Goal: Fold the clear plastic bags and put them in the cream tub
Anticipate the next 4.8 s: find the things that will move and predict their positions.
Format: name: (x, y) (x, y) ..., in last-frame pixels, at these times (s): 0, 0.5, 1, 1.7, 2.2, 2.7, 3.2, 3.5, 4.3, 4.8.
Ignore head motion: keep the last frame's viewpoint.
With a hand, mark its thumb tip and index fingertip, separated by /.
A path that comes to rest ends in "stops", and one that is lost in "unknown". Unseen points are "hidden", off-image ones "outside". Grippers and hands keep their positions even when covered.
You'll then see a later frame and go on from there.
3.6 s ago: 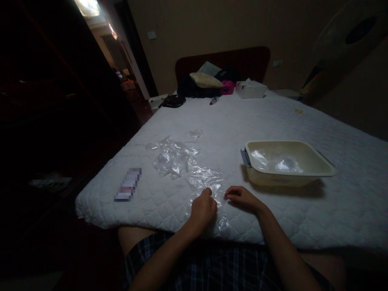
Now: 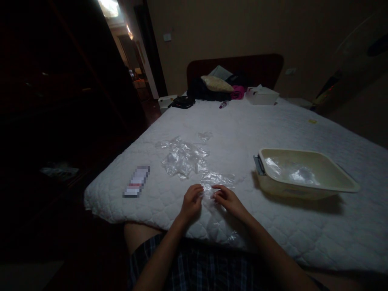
clear plastic bag: (219, 206) (218, 208) (218, 207) (218, 208) (218, 207) (218, 208) (220, 202) (219, 204) (221, 201) (225, 198)
left hand: (199, 197)/(204, 190) (206, 202)/(210, 198) (207, 207)/(211, 202) (208, 203)/(208, 206) (208, 202)/(208, 200) (210, 202)/(211, 200) (209, 202)/(212, 200) (210, 203)/(213, 198) (214, 203)/(215, 193) (219, 208)/(218, 194)
right hand: (214, 195)/(212, 188) (215, 197)/(215, 190) (218, 198)/(216, 199) (218, 191)/(215, 193) (216, 192)/(216, 192) (217, 196)/(216, 193) (215, 222)/(209, 222) (222, 207)/(219, 206) (224, 195)/(223, 187) (225, 204)/(224, 203)

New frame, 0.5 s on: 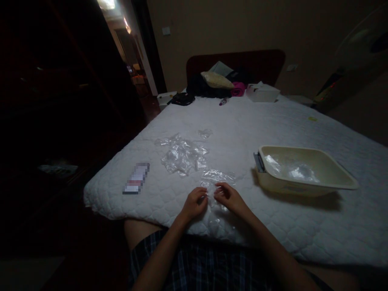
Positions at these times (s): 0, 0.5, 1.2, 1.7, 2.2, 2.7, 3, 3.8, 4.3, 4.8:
clear plastic bag: (218, 205) (218, 204) (218, 205) (217, 204) (217, 205) (220, 199) (218, 201) (220, 198) (225, 195) (225, 195)
left hand: (205, 199)/(210, 195) (206, 203)/(210, 199) (207, 200)/(208, 203) (207, 199)/(207, 197) (210, 199)/(211, 197) (209, 199)/(211, 197) (209, 200)/(213, 195) (213, 200)/(215, 191) (218, 205)/(217, 191) (213, 197)/(218, 190)
right hand: (214, 194)/(215, 187) (217, 195)/(215, 196) (218, 188)/(215, 190) (216, 189)/(216, 189) (217, 193)/(216, 190) (214, 219)/(209, 219) (222, 204)/(219, 203) (223, 192)/(223, 184) (225, 201)/(223, 200) (228, 203)/(223, 198)

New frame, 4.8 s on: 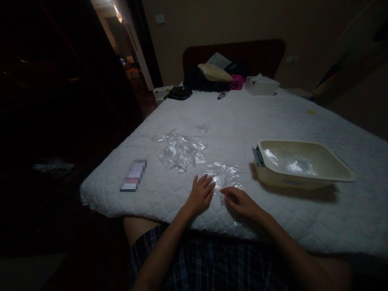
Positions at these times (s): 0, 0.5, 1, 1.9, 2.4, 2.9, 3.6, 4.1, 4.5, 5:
clear plastic bag: (223, 190) (223, 189) (224, 188) (225, 193) (225, 192) (228, 191) (228, 184) (227, 181) stops
left hand: (212, 192)/(216, 185) (214, 199)/(219, 192) (220, 204)/(222, 200) (220, 204)/(223, 199) (219, 203)/(221, 200) (219, 203)/(224, 194) (220, 203)/(226, 193) (221, 204)/(227, 195) (220, 204)/(227, 194) (216, 204)/(222, 195)
right hand: (227, 198)/(221, 193) (228, 196)/(224, 194) (227, 190)/(224, 188) (222, 184)/(219, 183) (225, 177)/(224, 172) (243, 209)/(237, 204) (243, 213)/(236, 208) (238, 191)/(235, 186) (233, 189)/(231, 189) (238, 188)/(236, 187)

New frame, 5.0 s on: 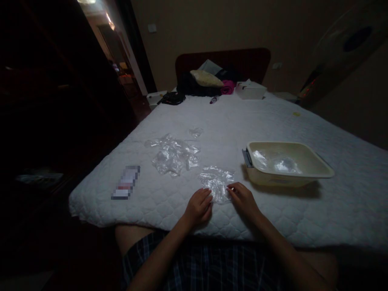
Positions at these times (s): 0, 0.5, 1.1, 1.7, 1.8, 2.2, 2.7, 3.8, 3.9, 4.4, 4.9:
clear plastic bag: (217, 184) (218, 184) (217, 187) (216, 187) (216, 187) (216, 187) (216, 188) (216, 191) stops
left hand: (209, 206)/(215, 198) (205, 200)/(209, 195) (196, 183)/(196, 183) (201, 177)/(200, 175) (200, 177)/(200, 176) (200, 178)/(200, 176) (199, 180)/(200, 175) (200, 182)/(199, 177) (200, 181)/(199, 176) (183, 178)/(183, 177) (196, 183)/(195, 189)
right hand: (230, 190)/(228, 189) (235, 193)/(234, 194) (236, 181)/(235, 182) (229, 180)/(229, 178) (230, 180)/(229, 178) (229, 178)/(229, 177) (227, 180)/(226, 177) (231, 178)/(229, 176) (231, 178)/(231, 178) (246, 179)/(245, 179) (233, 185)/(234, 191)

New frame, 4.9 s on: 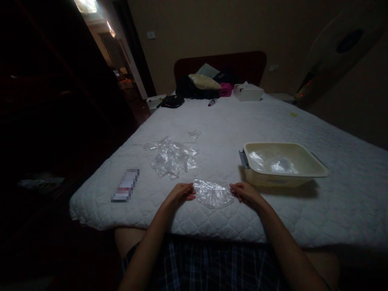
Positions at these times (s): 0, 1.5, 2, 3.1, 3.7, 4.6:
left hand: (194, 185)/(193, 190) (197, 187)/(197, 184) (198, 192)/(201, 190) (200, 198)/(204, 194) (197, 214)/(207, 206) (197, 210)/(204, 202)
right hand: (231, 186)/(232, 192) (226, 188)/(225, 187) (227, 199)/(224, 194) (230, 195)/(226, 192) (238, 213)/(229, 205) (216, 204)/(215, 200)

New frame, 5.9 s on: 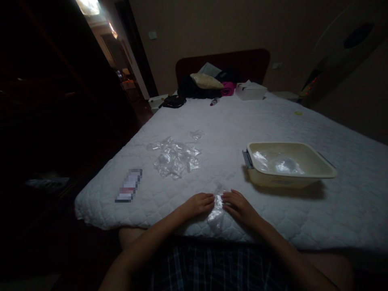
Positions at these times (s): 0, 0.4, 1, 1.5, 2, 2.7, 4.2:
clear plastic bag: (218, 209) (214, 198) (209, 192) (209, 184) (207, 184) (211, 184) (207, 191)
left hand: (211, 208)/(216, 207) (206, 200)/(211, 198) (203, 193)/(206, 189) (205, 190)/(206, 191) (204, 184)/(205, 191) (207, 181)/(205, 188) (203, 185)/(205, 182)
right hand: (226, 207)/(222, 203) (225, 203)/(218, 196) (217, 194)/(213, 190) (214, 189)/(216, 187) (214, 188)/(213, 186) (216, 185)/(213, 182) (213, 184)/(211, 182)

